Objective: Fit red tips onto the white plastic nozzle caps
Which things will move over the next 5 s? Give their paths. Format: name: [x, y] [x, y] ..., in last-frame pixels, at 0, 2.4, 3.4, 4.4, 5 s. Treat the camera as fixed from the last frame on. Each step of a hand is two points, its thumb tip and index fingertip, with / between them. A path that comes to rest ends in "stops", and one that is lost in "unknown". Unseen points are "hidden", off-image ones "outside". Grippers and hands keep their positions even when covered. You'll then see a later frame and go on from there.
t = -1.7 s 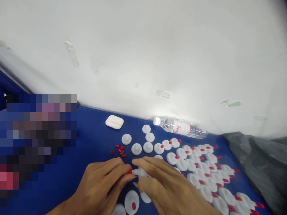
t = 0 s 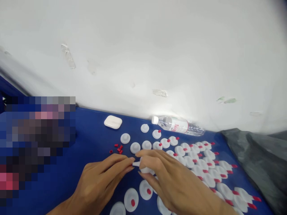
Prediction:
white plastic nozzle cap: [145, 165] [148, 137] stops
white plastic nozzle cap: [147, 145] [147, 145] [147, 145] [145, 161] [145, 167]
small red tip: [132, 164] [150, 134] stops
left hand: [127, 168]/[133, 164] [122, 160]/[127, 158] [116, 169]/[132, 164] [119, 168]/[131, 166] [118, 176]/[134, 168]
right hand: [147, 169]/[133, 170] [153, 148]/[146, 142] [139, 167]/[141, 156] [151, 163]/[138, 162] [151, 169]/[131, 170]

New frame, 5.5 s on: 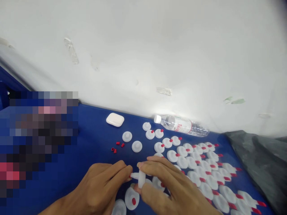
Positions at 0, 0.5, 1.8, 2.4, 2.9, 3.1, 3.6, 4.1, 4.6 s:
white plastic nozzle cap: [137, 146] [137, 146] [137, 146] [137, 156] [142, 159] [144, 161] [139, 168] stops

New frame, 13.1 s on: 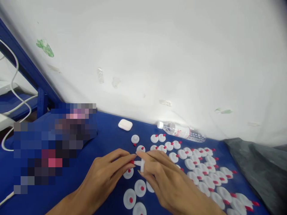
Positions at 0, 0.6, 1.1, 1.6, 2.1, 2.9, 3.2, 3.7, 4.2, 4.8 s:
white plastic nozzle cap: [141, 150] [141, 150] [141, 150] [141, 150] [141, 150] [141, 150] [141, 150] [141, 150] [148, 150] hidden
white plastic nozzle cap: [135, 139] [135, 139] [135, 139] [158, 152] [160, 164] [153, 176] [145, 170] [140, 168] hidden hidden
white plastic nozzle cap: [142, 164] [138, 166] [116, 151] hidden hidden [117, 149] [117, 149] [117, 149] hidden hidden
small red tip: [132, 162] [129, 164] [116, 148] hidden hidden [116, 147] [116, 147] [116, 147] hidden hidden
small red tip: [135, 145] [135, 145] hidden hidden hidden [145, 173] [143, 170] [140, 165] hidden hidden
bunch of red-tipped white caps: [191, 173] [191, 173] [191, 173] [191, 173] [191, 173] [191, 173] [191, 173] [191, 173] [192, 187] [185, 184]
left hand: [130, 164]/[139, 161] [127, 160]/[133, 171] [116, 145]/[118, 148] [127, 146]/[135, 144] [141, 153]/[146, 153] [140, 170]/[153, 175] [139, 166]/[147, 173] [124, 155]/[131, 137] [143, 154]/[147, 139] [140, 154]/[147, 140]
right hand: [147, 172]/[137, 172] [144, 170]/[135, 181] [137, 146]/[132, 142] [158, 157]/[152, 153] [161, 171]/[156, 157] [158, 185]/[148, 184] [212, 156]/[201, 149] [239, 150]/[210, 146] [210, 152]/[187, 145] [209, 154]/[186, 147]

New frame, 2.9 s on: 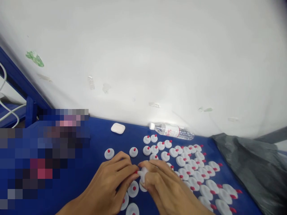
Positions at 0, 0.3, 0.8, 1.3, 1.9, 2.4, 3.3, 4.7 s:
white plastic nozzle cap: [134, 152] [134, 152] [134, 152] [141, 151] hidden hidden hidden hidden
white plastic nozzle cap: [144, 175] [137, 171] [132, 169] hidden hidden hidden hidden hidden
small red tip: [136, 173] [135, 170] [132, 167] hidden hidden hidden hidden hidden
bunch of red-tipped white caps: [182, 172] [182, 172] [182, 172] [181, 181] [175, 178] [177, 179] [174, 175] [163, 172]
left hand: [132, 170]/[144, 174] [130, 167]/[139, 174] [116, 158]/[123, 140] [136, 156]/[140, 141] [133, 156]/[139, 142] [134, 157]/[142, 144] [130, 153]/[136, 142] [135, 158]/[139, 144]
right hand: [149, 183]/[140, 183] [196, 151]/[187, 145] [222, 144]/[199, 143] [196, 148]/[178, 144] [197, 150]/[177, 146] [194, 150]/[174, 149] [194, 150]/[175, 148] [195, 151]/[182, 147]

